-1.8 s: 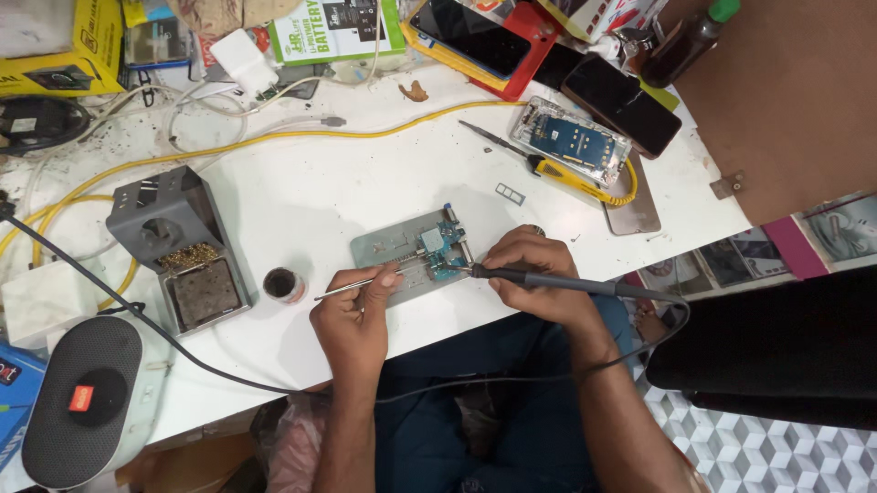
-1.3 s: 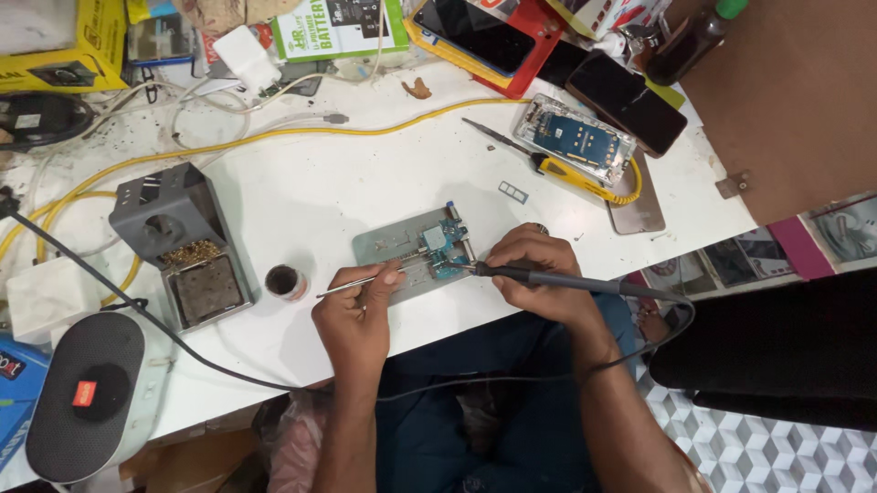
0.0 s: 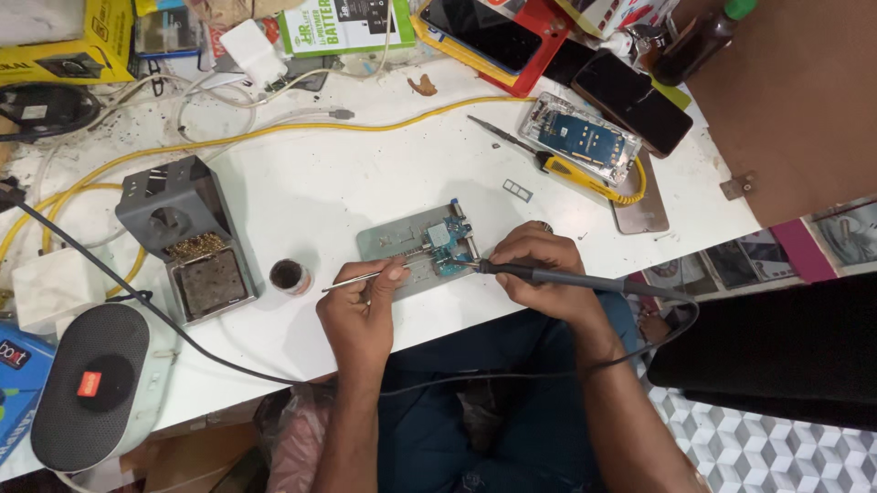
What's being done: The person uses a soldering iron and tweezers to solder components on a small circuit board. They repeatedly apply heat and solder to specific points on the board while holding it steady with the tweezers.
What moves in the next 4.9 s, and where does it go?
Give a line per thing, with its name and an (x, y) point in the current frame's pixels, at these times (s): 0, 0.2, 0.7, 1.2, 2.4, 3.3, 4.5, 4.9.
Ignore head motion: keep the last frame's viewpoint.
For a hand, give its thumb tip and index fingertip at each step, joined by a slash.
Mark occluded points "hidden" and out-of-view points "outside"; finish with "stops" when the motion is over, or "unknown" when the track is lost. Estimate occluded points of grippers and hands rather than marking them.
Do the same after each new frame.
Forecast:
grey corded soldering iron: (569, 278) (566, 279) (565, 280) (566, 279) (595, 248) (581, 258) (561, 276) (560, 280)
left hand: (396, 268)/(391, 262) (394, 267)/(391, 263) (394, 268)/(390, 264) (393, 268)/(388, 263) (367, 278)/(364, 269) (372, 263)/(374, 258) (387, 270)/(386, 259) (379, 265)/(381, 258)
right hand: (498, 278)/(496, 265) (495, 280)/(495, 265) (495, 281)/(493, 265) (496, 278)/(494, 263) (545, 237)/(534, 227) (534, 251)/(526, 245) (512, 279)/(508, 261) (501, 277)/(502, 260)

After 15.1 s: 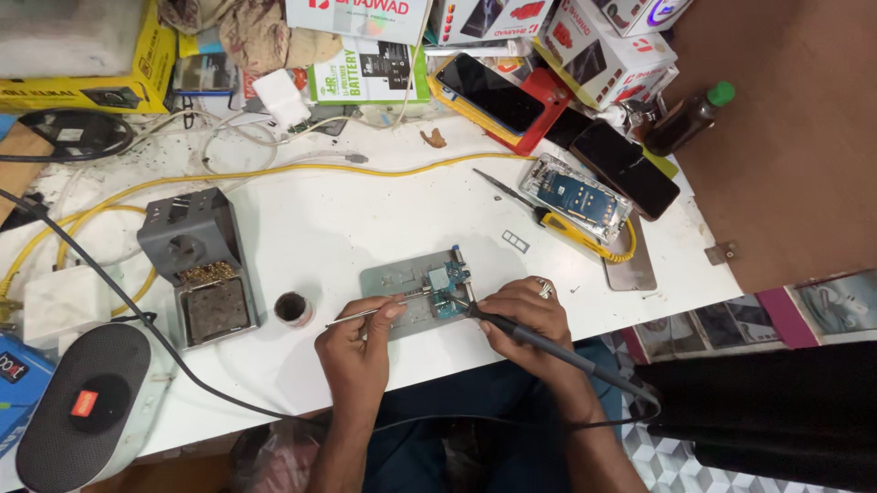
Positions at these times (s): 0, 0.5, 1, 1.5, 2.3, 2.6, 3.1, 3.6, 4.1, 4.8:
grey corded soldering iron: (539, 342) (540, 343) (537, 342) (539, 340) (541, 339) (540, 341) (564, 325) (577, 312) (578, 315) (581, 318)
right hand: (482, 326)/(482, 307) (481, 327)/(481, 310) (478, 326)/(481, 309) (479, 324)/(483, 306) (485, 322)/(487, 302) (484, 323)/(485, 305) (518, 308)/(517, 297) (530, 298)/(525, 285) (533, 303)/(525, 290) (532, 308)/(534, 290)

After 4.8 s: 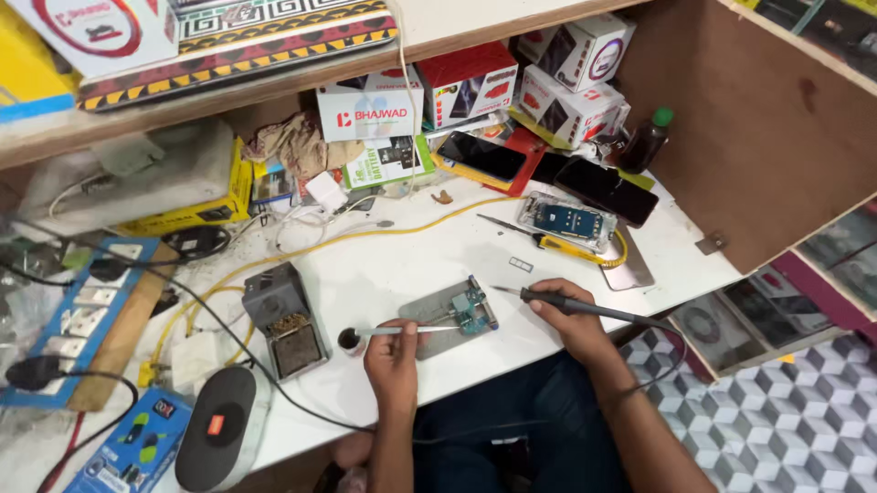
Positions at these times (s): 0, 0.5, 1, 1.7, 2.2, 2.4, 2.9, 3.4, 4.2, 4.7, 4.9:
grey corded soldering iron: (573, 305) (571, 317) (567, 315) (564, 304) (558, 307) (559, 309) (558, 312) (557, 311) (559, 316) stops
metal tweezers: (407, 330) (404, 323) (401, 319) (408, 308) stops
left hand: (412, 323)/(413, 322) (419, 323)/(409, 313) (407, 317)/(403, 310) (422, 307)/(417, 300) stops
right hand: (531, 304)/(530, 290) (523, 315)/(518, 307) (522, 310)/(516, 301) (512, 317)/(512, 308) (509, 319)/(507, 310) (508, 321)/(506, 313) (508, 322)/(507, 316) (505, 322)/(505, 315) (506, 327)/(504, 318) stops

